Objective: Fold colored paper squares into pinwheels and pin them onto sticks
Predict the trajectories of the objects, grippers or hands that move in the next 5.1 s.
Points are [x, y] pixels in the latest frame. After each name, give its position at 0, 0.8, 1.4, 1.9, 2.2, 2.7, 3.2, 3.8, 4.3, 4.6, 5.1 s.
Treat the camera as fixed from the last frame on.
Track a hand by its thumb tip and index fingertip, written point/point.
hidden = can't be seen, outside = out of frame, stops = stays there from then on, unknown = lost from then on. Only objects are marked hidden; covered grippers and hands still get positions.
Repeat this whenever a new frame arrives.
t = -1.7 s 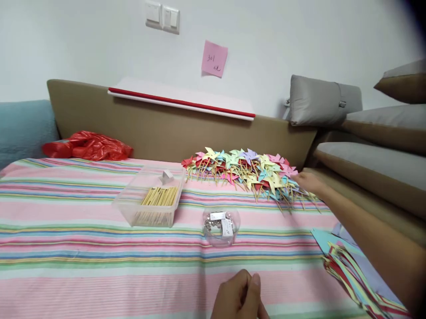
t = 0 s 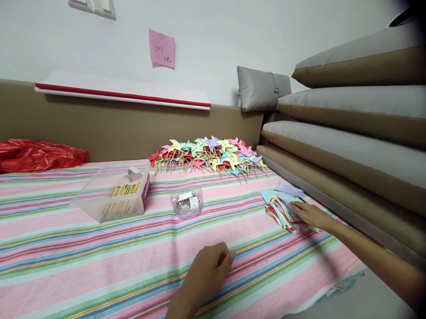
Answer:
purple paper square: [298, 203] [297, 188] [198, 221] [194, 222] [193, 223] [199, 218] [206, 217] [208, 221] [212, 222] [203, 221] [203, 216]
left hand: [233, 251]/[226, 269] [234, 252]/[228, 267] [200, 220]/[202, 222] [192, 219]/[195, 220] [193, 219]/[197, 221] [202, 221]/[206, 228] [211, 225]/[212, 231] [209, 224]/[213, 233] [216, 227]/[218, 230] [210, 223]/[210, 229] [207, 222]/[213, 229]
right hand: [287, 208]/[288, 208] [303, 185]/[304, 187] [213, 202]/[211, 211] [216, 226]/[215, 208] [214, 238]/[208, 239] [214, 227]/[212, 229] [214, 222]/[215, 227] [224, 215]/[227, 210] [222, 216]/[223, 212] [226, 215]/[226, 202] [214, 224]/[212, 230]

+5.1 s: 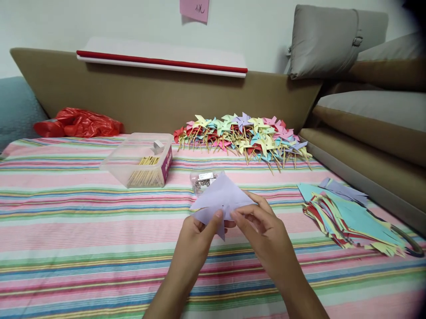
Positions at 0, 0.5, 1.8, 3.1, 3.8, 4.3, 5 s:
purple paper square: [222, 201] [224, 202] [235, 223] [228, 205] [219, 198] [224, 199] [226, 200]
left hand: [226, 208]/[232, 216] [230, 212]/[237, 224] [233, 222]/[227, 198] [226, 207]/[224, 220] [216, 203]/[214, 216] [224, 207]/[223, 222] [227, 210]/[220, 228]
right hand: [234, 212]/[230, 218] [235, 211]/[236, 218] [237, 217]/[230, 221] [236, 204]/[229, 207] [230, 223]/[224, 223] [233, 213]/[232, 215] [230, 213]/[233, 218]

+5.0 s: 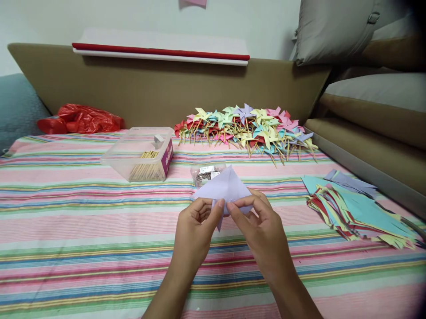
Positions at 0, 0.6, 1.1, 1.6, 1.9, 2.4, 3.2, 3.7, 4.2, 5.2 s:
purple paper square: [225, 191] [232, 201] [242, 193] [231, 198] [215, 194] [213, 195] [223, 196] [224, 197] [227, 197] [238, 216]
left hand: [226, 201]/[220, 219] [228, 207]/[223, 223] [233, 205]/[231, 197] [226, 199]/[229, 210] [207, 191]/[210, 196] [206, 192]/[208, 202] [222, 198]/[219, 217] [226, 199]/[221, 217] [227, 204]/[226, 216] [235, 215]/[234, 223]
right hand: [230, 204]/[233, 210] [237, 208]/[230, 206] [244, 196]/[239, 197] [228, 201]/[225, 196] [237, 207]/[246, 192] [224, 216]/[218, 219] [231, 207]/[229, 209] [231, 207]/[230, 209] [233, 205]/[230, 210] [235, 216]/[234, 219]

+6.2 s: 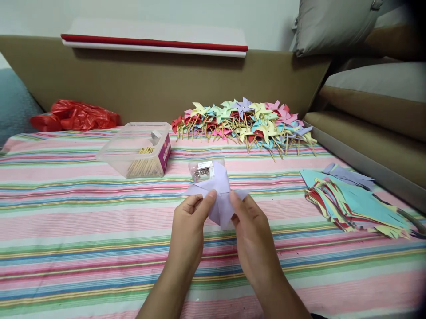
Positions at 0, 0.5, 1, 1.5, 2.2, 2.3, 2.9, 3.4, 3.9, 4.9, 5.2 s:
purple paper square: [218, 193] [208, 193] [212, 192] [218, 192] [219, 193] [219, 193] [215, 191] [157, 176] [137, 180] [149, 182] [161, 180]
left hand: [217, 192]/[215, 204] [207, 188]/[203, 205] [211, 191]/[206, 209] [219, 195]/[210, 215] [221, 195]/[213, 215] [221, 195]/[215, 214] [214, 191]/[210, 208] [154, 177]/[152, 173] [134, 180]/[135, 183] [145, 180]/[149, 177] [162, 179]/[164, 187]
right hand: [232, 192]/[227, 196] [232, 206]/[230, 199] [225, 208]/[222, 209] [229, 201]/[231, 206] [228, 202]/[229, 207] [227, 202]/[228, 208] [230, 199]/[232, 204] [229, 192]/[227, 196] [197, 172]/[199, 173] [194, 173]/[198, 174] [200, 174]/[205, 177]

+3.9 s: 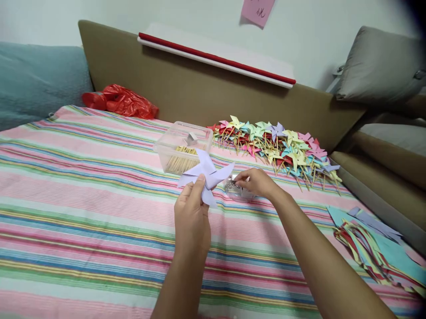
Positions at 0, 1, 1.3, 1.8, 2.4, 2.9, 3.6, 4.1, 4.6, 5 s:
purple paper square: [207, 176] [216, 181] [229, 182] [268, 195] [272, 201] [273, 202] [274, 201] [277, 201] [279, 203] [281, 204]
small metal pin: hidden hidden [258, 185] [277, 208] [275, 212] [277, 213] [281, 211] [283, 209] hidden hidden
left hand: [203, 176]/[206, 179] [214, 178]/[216, 176] [232, 182]/[228, 190] [270, 199]/[263, 213] [275, 202]/[272, 212] [275, 205]/[272, 211] [277, 207]/[275, 217] [279, 210]/[279, 219] [277, 211]/[278, 207] [274, 211]/[275, 206]
right hand: [236, 180]/[237, 182] [231, 181]/[234, 182] [261, 185]/[260, 189] [282, 210]/[277, 211] [281, 214]/[278, 214] [285, 215]/[280, 216] [288, 211]/[282, 214] [289, 208]/[282, 211] [289, 207]/[292, 202] [286, 209]/[278, 202]

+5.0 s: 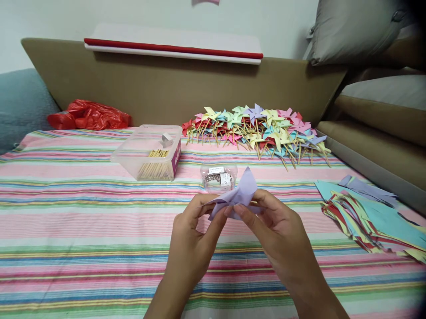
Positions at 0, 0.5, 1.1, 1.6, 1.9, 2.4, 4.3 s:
purple paper square: [234, 198] [235, 202] [232, 203] [229, 225] [228, 222] [226, 221] [233, 202]
left hand: [227, 208]/[229, 201] [227, 209]/[229, 202] [224, 209]/[229, 204] [217, 219]/[232, 213] [217, 219]/[231, 212] [210, 217]/[231, 213] unknown
right hand: [237, 204]/[233, 196] [237, 206]/[232, 197] [238, 204]/[233, 203] [243, 212]/[237, 212] [243, 213]/[235, 215] [243, 211]/[232, 214] [243, 203]/[244, 207]

